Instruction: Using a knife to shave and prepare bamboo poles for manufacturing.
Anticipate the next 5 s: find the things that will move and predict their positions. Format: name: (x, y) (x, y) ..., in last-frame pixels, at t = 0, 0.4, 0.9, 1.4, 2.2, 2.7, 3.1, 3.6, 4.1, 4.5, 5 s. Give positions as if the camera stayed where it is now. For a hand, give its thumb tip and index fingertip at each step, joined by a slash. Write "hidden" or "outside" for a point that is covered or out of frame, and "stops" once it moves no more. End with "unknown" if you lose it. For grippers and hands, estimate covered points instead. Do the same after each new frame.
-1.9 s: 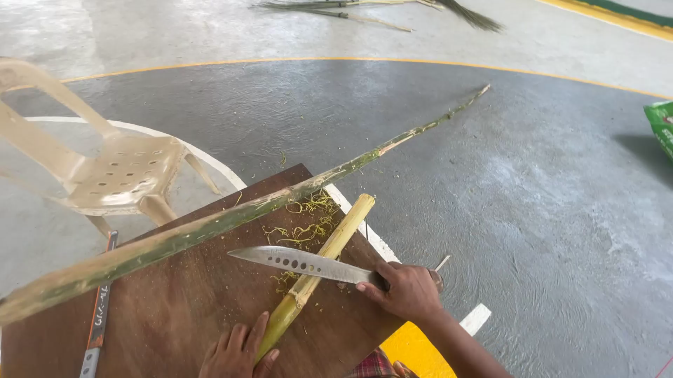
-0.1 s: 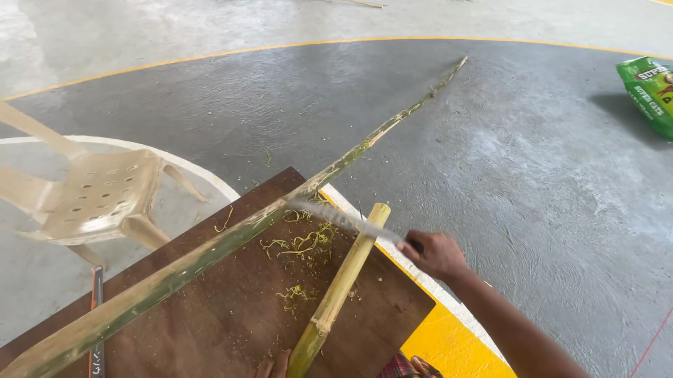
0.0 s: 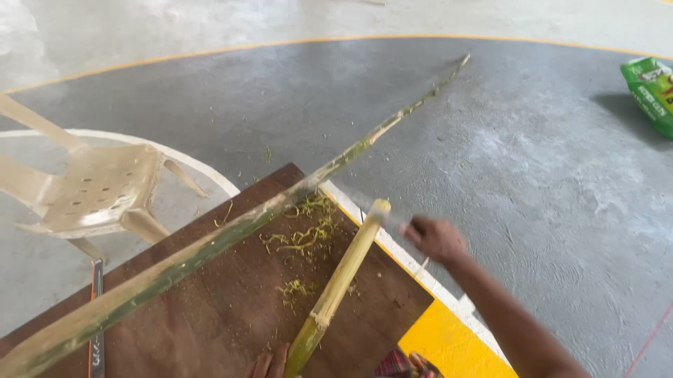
large knife with perforated blade: (381, 217) (378, 202) (357, 241) (372, 230) (373, 215) (362, 227) (362, 233) (367, 233) (387, 195) (370, 240) (372, 252)
right hand: (400, 228)/(413, 232) (401, 223)/(411, 229) (388, 254)/(395, 245) (389, 243)/(393, 238) (395, 231)/(400, 235) (393, 238)/(403, 236) (393, 246)/(406, 247) (396, 246)/(407, 247) (410, 215)/(421, 227) (399, 254)/(408, 252) (401, 265)/(413, 261)

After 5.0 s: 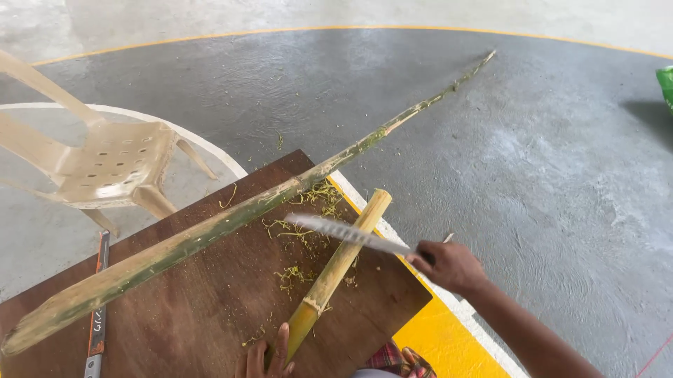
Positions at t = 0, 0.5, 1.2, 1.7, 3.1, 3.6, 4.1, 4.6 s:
large knife with perforated blade: (379, 244) (401, 214) (389, 221) (394, 221) (396, 216) (385, 236) (409, 221) (416, 218)
left hand: (291, 367)/(287, 323) (288, 366)/(285, 323) (286, 364)/(283, 321) (292, 365)/(292, 325) (300, 371)/(301, 326) (297, 371)/(297, 326) (286, 365)/(286, 327) (287, 363)/(287, 329)
right hand: (406, 259)/(419, 256) (422, 233)/(431, 242) (410, 237)/(419, 240) (415, 239)/(423, 237) (420, 235)/(430, 240) (415, 251)/(429, 251) (424, 235)/(431, 235) (434, 234)/(449, 243)

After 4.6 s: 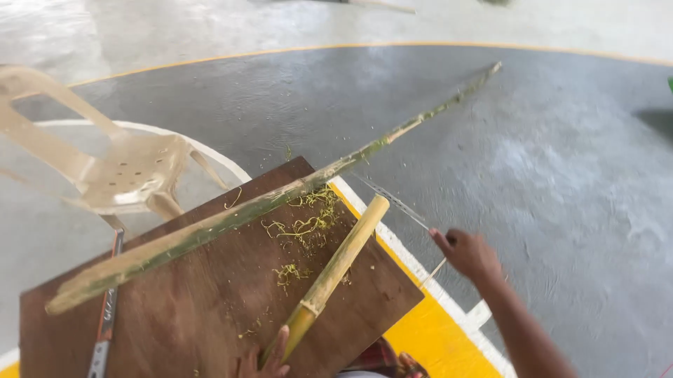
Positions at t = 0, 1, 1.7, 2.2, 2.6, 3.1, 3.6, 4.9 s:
large knife with perforated blade: (412, 215) (370, 237) (396, 222) (375, 267) (371, 255) (445, 208) (362, 257) (299, 301)
short pale shaved bamboo pole: (284, 341) (279, 332) (270, 335) (263, 334) (261, 337) (264, 340) (249, 327) (239, 340)
long green tapered bamboo pole: (333, 169) (333, 169) (333, 169) (333, 169) (333, 169) (333, 169) (333, 169) (315, 168)
left hand: (284, 353)/(284, 320) (285, 350)/(285, 313) (276, 362)/(282, 318) (249, 360)/(272, 325) (254, 362)/(272, 322) (252, 361)/(272, 323) (256, 338)/(248, 300) outside/(219, 333)
right hand: (428, 231)/(444, 240) (400, 252)/(418, 254) (413, 234)/(428, 245) (392, 283)/(415, 277) (398, 269)/(415, 265) (445, 210)/(464, 228) (379, 283)/(395, 265) (238, 214)/(232, 189)

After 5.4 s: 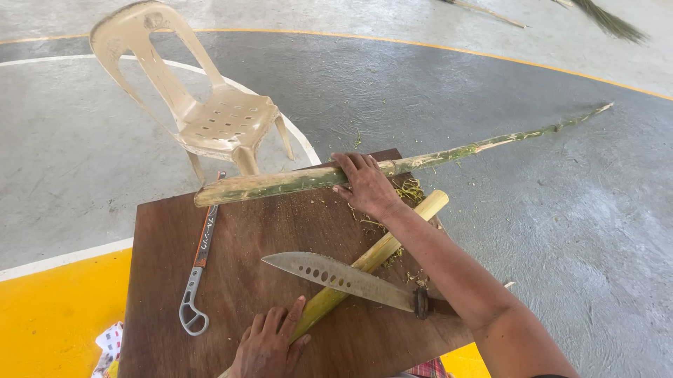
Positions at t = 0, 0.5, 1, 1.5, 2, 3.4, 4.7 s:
large knife with perforated blade: (373, 289) (367, 283) (378, 293) (358, 323) (367, 318) stops
short pale shaved bamboo pole: (320, 306) (314, 306) (303, 306) (279, 295) (311, 251) (423, 175) (449, 191)
left hand: (306, 342)/(300, 296) (304, 338)/(296, 292) outside/(216, 346) (217, 356)/(201, 314) (369, 260)/(387, 222) (299, 183)/(313, 165) (263, 251)/(253, 236)
right hand: (334, 189)/(336, 157) (371, 329)/(375, 269) (398, 316)/(406, 275) (382, 350)/(386, 300) (456, 229)/(418, 223) (469, 156)/(463, 156) (485, 162)/(489, 165)

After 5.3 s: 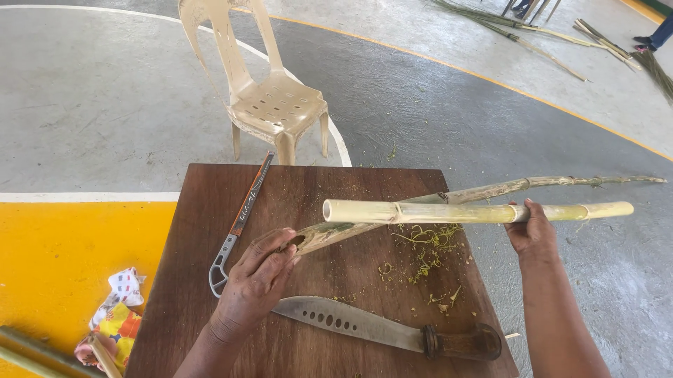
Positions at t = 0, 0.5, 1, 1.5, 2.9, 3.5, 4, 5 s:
short pale shaved bamboo pole: (486, 214) (474, 205) (449, 203) (451, 202) (448, 193) (446, 192) stops
long green tapered bamboo pole: (473, 194) (467, 193) (495, 199) stops
left hand: (296, 263)/(295, 250) (303, 257)/(296, 240) (316, 257)/(314, 226) (309, 256)/(306, 223) (311, 220)/(310, 190) (314, 208)/(312, 189) (313, 204)/(311, 185) (311, 198)/(311, 178)
right hand: (529, 201)/(529, 205) (512, 187)/(514, 192) (485, 182)/(484, 191) (482, 182)/(482, 191) (481, 177)/(495, 199) (481, 177)/(483, 193) (477, 176)/(494, 202) (470, 177)/(464, 168)

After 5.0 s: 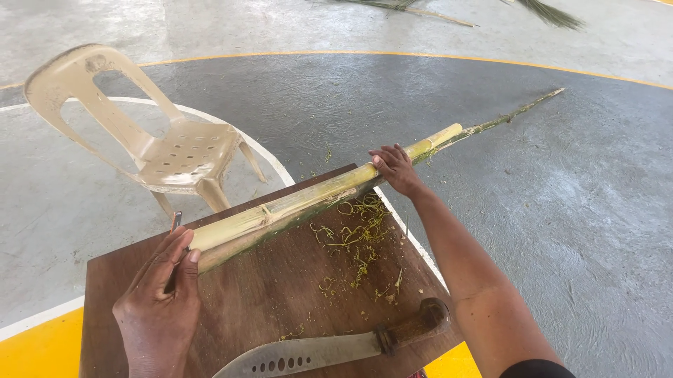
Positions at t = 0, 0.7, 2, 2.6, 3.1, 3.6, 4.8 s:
left hand: (193, 254)/(186, 234) (166, 260)/(167, 231) (307, 314)/(309, 291) (342, 197)/(340, 168) (342, 208)/(339, 176) stops
right hand: (374, 160)/(370, 152) (369, 200)/(373, 157) (370, 201)/(374, 158) (372, 202)/(376, 160) (375, 202)/(380, 153) (369, 248)/(370, 238) unknown

